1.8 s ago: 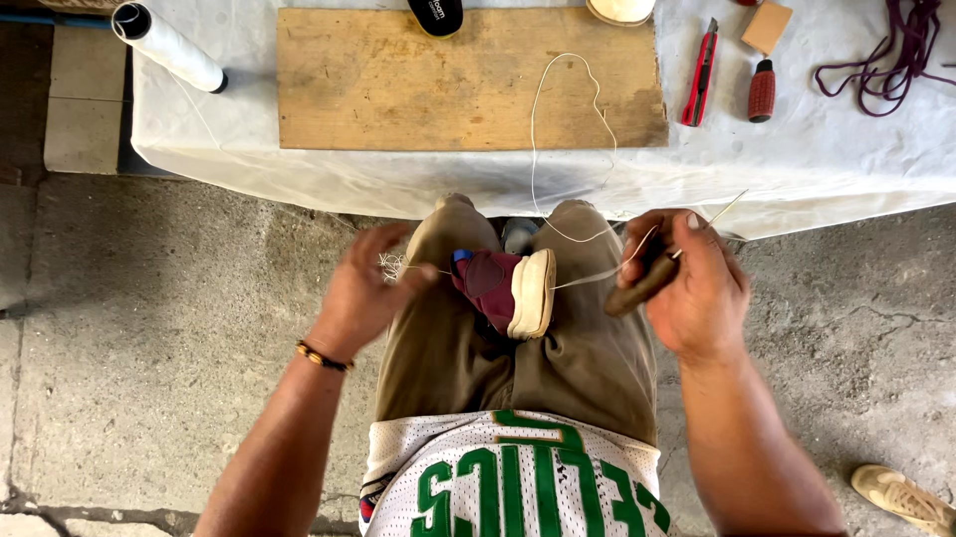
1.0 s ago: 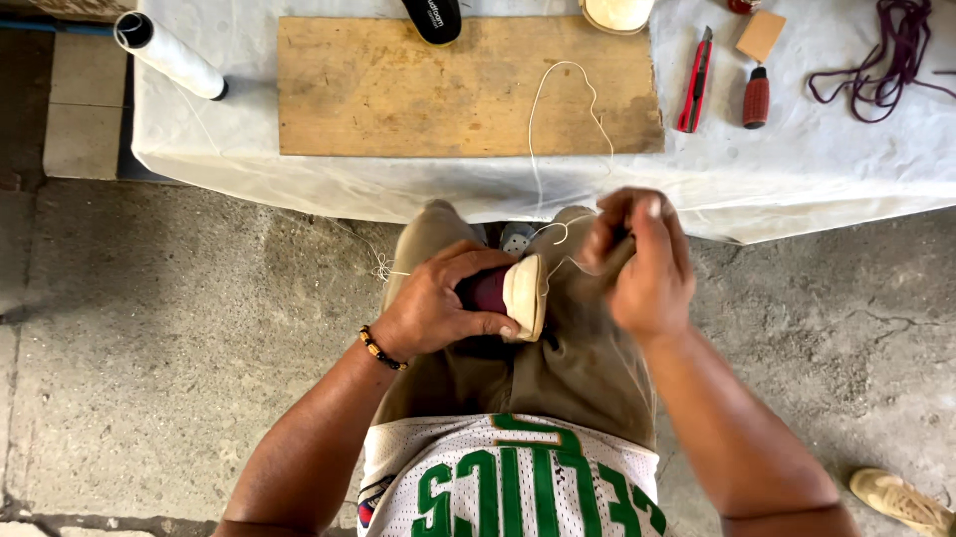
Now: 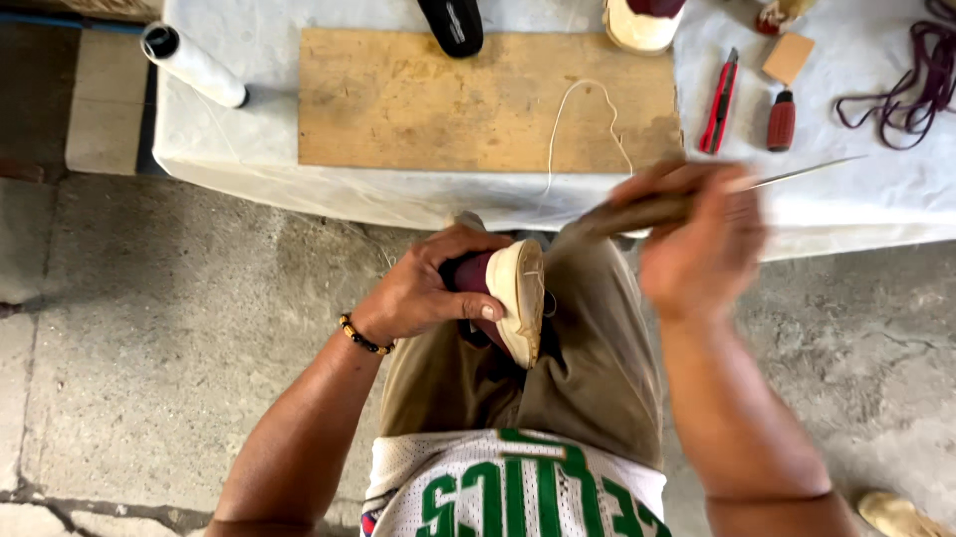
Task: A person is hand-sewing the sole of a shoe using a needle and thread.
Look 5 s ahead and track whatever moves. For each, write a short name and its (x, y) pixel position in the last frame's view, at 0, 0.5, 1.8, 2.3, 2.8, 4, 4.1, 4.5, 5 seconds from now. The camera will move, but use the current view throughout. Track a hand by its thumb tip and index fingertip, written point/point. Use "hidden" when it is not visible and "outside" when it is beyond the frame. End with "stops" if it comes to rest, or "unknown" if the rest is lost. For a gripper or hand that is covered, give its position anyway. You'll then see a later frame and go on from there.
maroon sneaker with cream sole: (502, 292) (502, 283) (511, 292) (543, 293) (531, 296) (523, 294) (524, 295) (535, 295) (544, 288)
wooden-handled sewing awl: (680, 204) (617, 205) (661, 295) (608, 271) (645, 295) (629, 321) (633, 321) (647, 311) (656, 288)
left hand: (502, 320)/(507, 241) (499, 302)/(503, 233) (491, 277)/(455, 255) (540, 316)/(482, 319) (515, 300)/(523, 277) (506, 297)/(522, 265) (508, 296)/(515, 271) (527, 304)/(533, 281) (542, 298)/(546, 276)
right hand: (739, 167)/(673, 191) (640, 168)/(585, 205) (659, 301)/(629, 262) (556, 322)/(580, 234) (654, 313)/(627, 271) (630, 339)/(606, 302) (636, 339)/(609, 300) (667, 339)/(625, 294) (679, 310)/(635, 275)

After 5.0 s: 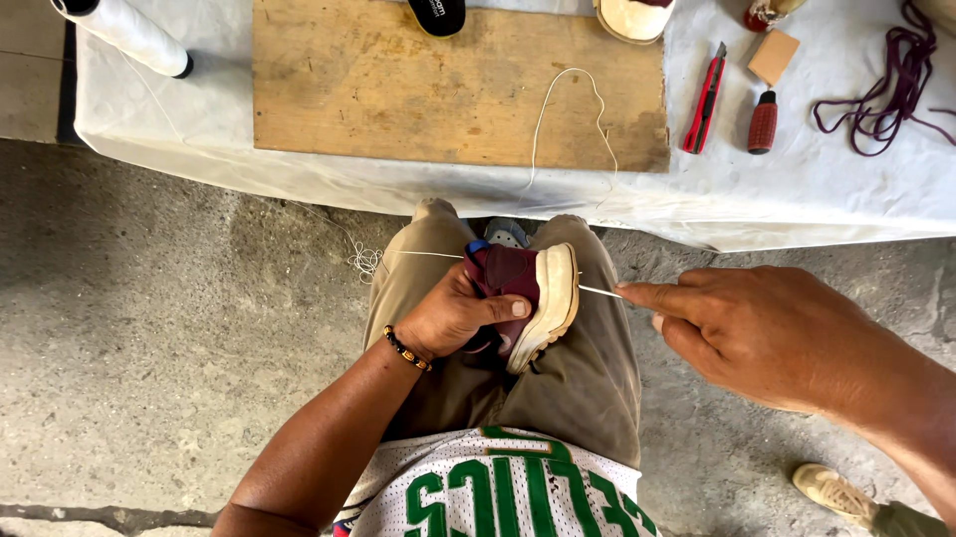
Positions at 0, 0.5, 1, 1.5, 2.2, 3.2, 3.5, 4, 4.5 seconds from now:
maroon sneaker with cream sole: (529, 295) (529, 287) (531, 287) (529, 288) (547, 297) (545, 308) (550, 308) stops
wooden-handled sewing awl: (645, 303) (636, 284) (623, 283) (612, 282) (660, 293) (619, 297) (627, 294) (663, 297) (615, 320)
white sewing thread: (571, 70) (571, 70) (571, 70) (571, 70) (490, 268) (422, 267) (416, 266) stops
left hand: (528, 308)/(532, 284) (534, 299)/(533, 285) (535, 299)/(541, 274) (536, 295)/(537, 281) (468, 278)/(469, 270) (519, 301)/(530, 311) (504, 304)/(492, 320) (513, 298)/(519, 317) (525, 293)/(531, 288)
right hand: (669, 327)/(624, 287) (659, 302)/(614, 275) (628, 293)/(591, 279) (600, 292)/(580, 277) (648, 304)/(628, 278) (594, 311)/(632, 307) (597, 318)/(633, 305) (602, 320)/(678, 317) (601, 303)/(601, 337)

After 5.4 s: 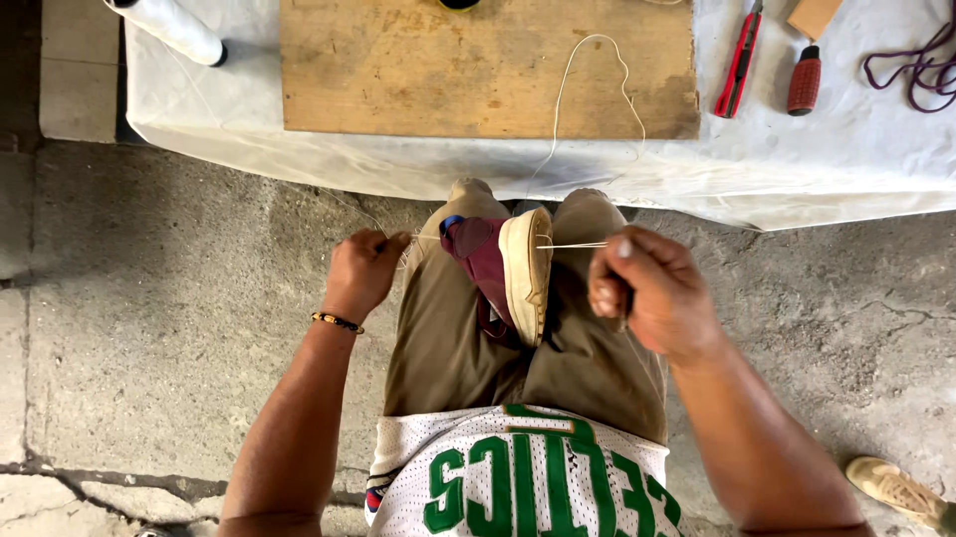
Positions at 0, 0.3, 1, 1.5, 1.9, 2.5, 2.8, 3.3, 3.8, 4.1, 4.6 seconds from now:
wooden-handled sewing awl: (621, 283) (626, 270) (627, 260) (639, 257) (612, 274) (606, 278) (597, 274) (789, 300) (626, 294) (709, 276) (798, 222)
white sewing thread: (575, 246) (578, 247) (599, 241) (591, 239) (576, 238) (566, 236) (565, 238) (691, 242) (595, 63) (600, 235) (652, 278)
left hand: (407, 240)/(389, 263) (413, 222)/(404, 210) (605, 259)/(600, 251) (580, 236)/(579, 232) (559, 232)/(558, 227) (554, 228)/(555, 225) (552, 228)/(555, 227) (620, 246)/(609, 253) (746, 220)/(784, 211) (558, 78)/(584, 58) (742, 221)/(735, 239)
right hand: (618, 244)/(601, 274) (615, 255)/(588, 245) (616, 265)/(606, 221) (584, 264)/(604, 226) (618, 278)/(603, 258) (597, 270)/(581, 257) (583, 264)/(569, 251) (829, 299)/(768, 282) (611, 263)/(634, 285) (726, 258)/(700, 257) (783, 167)/(794, 124)

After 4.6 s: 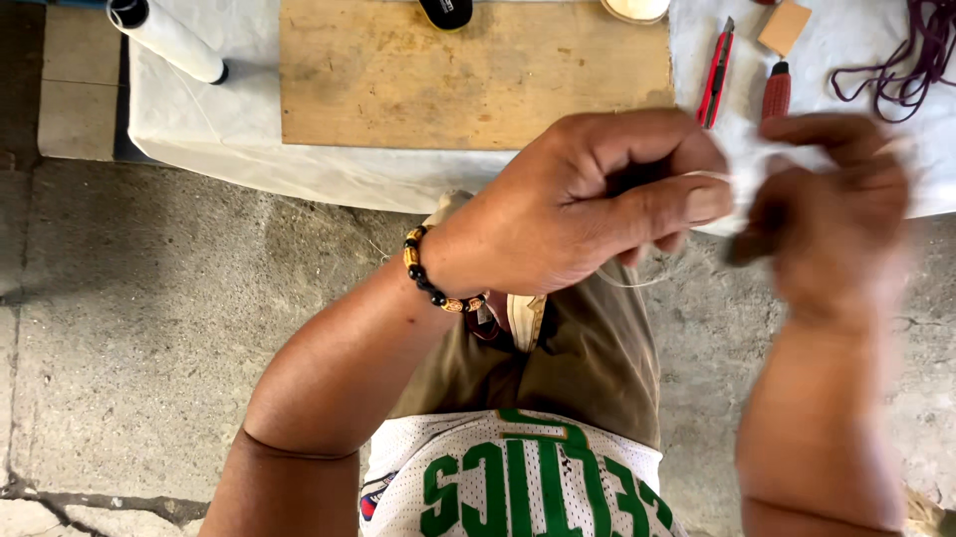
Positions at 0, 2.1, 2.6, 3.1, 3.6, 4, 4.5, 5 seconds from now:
maroon sneaker with cream sole: (509, 298) (509, 298) (509, 298) (509, 298) (516, 265) (525, 267) (524, 270) (517, 271)
wooden-handled sewing awl: (777, 224) hidden (629, 258) (673, 285) (611, 236) (608, 243) (604, 252) (666, 248)
white sewing thread: (642, 280) (585, 224) (583, 235) (584, 244) (586, 245) (454, 250) (443, 256) (583, 207)
left hand: (712, 207)/(708, 226) (727, 8)/(729, 64) (502, 159)/(516, 150) (412, 237)/(422, 239) (480, 258)/(476, 252) (433, 249)/(418, 266) (411, 256)/(395, 277) (431, 217)/(404, 195)

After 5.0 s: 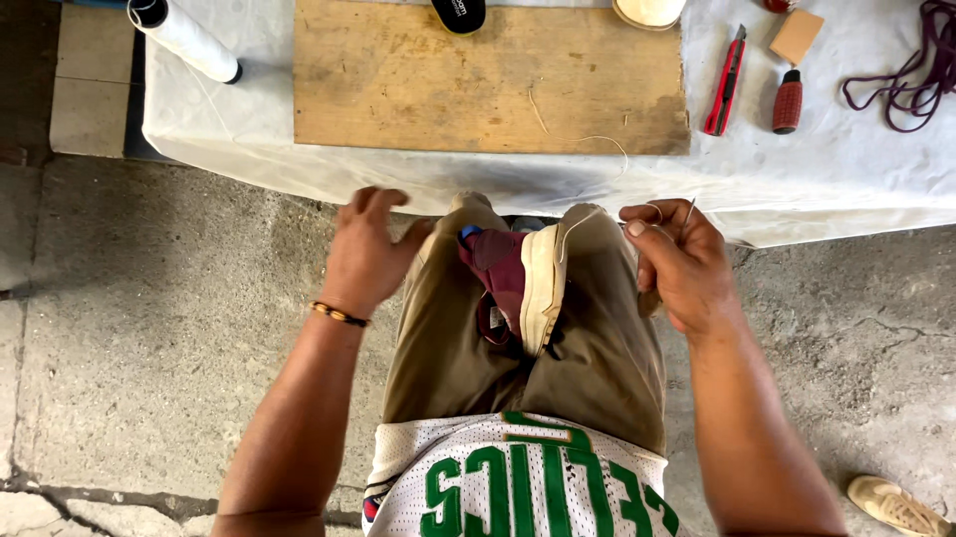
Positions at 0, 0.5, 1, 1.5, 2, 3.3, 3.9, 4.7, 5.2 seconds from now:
maroon sneaker with cream sole: (518, 280) (528, 281) (525, 282) (525, 285) (528, 287) (545, 262) (543, 264) (572, 275) (560, 274)
wooden-handled sewing awl: (668, 261) (620, 264) (642, 262) (622, 310) (629, 313) (630, 268) (635, 271) (640, 270) (632, 267)
white sewing thread: (586, 218) (568, 244) (586, 242) (593, 232) (593, 232) (593, 232) (593, 232) (446, 236) (448, 233)
left hand: (433, 225)/(406, 202) (564, 320)/(549, 214) (549, 298)/(543, 214) (546, 274)/(543, 219) (537, 286)/(541, 225) (561, 281)/(557, 216) (551, 296)/(529, 202) (531, 264)/(539, 259) (530, 274)/(541, 272)
right hand: (628, 229)/(626, 218) (569, 237)/(563, 209) (627, 254)/(620, 227) (621, 319)/(599, 283) (634, 329)/(605, 290) (626, 278)/(596, 264) (626, 278)/(600, 260) (630, 279)/(640, 266) (622, 274)/(636, 271)

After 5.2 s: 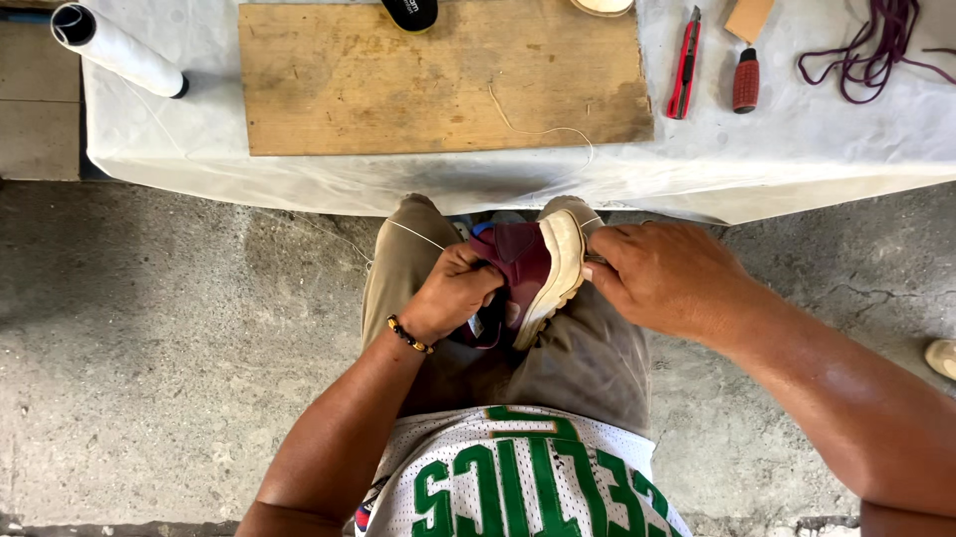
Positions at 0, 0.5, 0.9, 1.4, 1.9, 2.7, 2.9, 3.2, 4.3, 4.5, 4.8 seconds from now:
maroon sneaker with cream sole: (533, 270) (537, 269) (531, 271) (529, 275) (484, 280) (484, 280) (496, 288) (496, 284) (486, 308) stops
wooden-handled sewing awl: (602, 258) (609, 255) (661, 251) (709, 267) (566, 277) (586, 265) (586, 247) (580, 252) (640, 285) (600, 261) (619, 253)
white sewing thread: (420, 236) (419, 234) (608, 240) (634, 240) (523, 252) (536, 252) (542, 236) (534, 250) (591, 197) (595, 228) (555, 223)
left hand: (505, 272)/(516, 268) (499, 267)/(516, 267) (497, 262)/(512, 257) (498, 260)/(487, 285) (385, 244)/(364, 268) (457, 241)/(460, 219) (516, 272)/(518, 230) (523, 274)/(526, 227) (602, 208)/(608, 190) (611, 205)/(631, 182) (501, 227)/(538, 159)
right hand: (593, 266)/(607, 262) (588, 268)/(619, 260) (589, 271)/(667, 272) (716, 231)/(696, 269) (563, 272)/(541, 280) (560, 256)/(544, 250) (577, 246)/(559, 233) (566, 245)/(546, 241) (608, 297)/(592, 286) (555, 249)/(576, 272) (598, 228)/(588, 227)

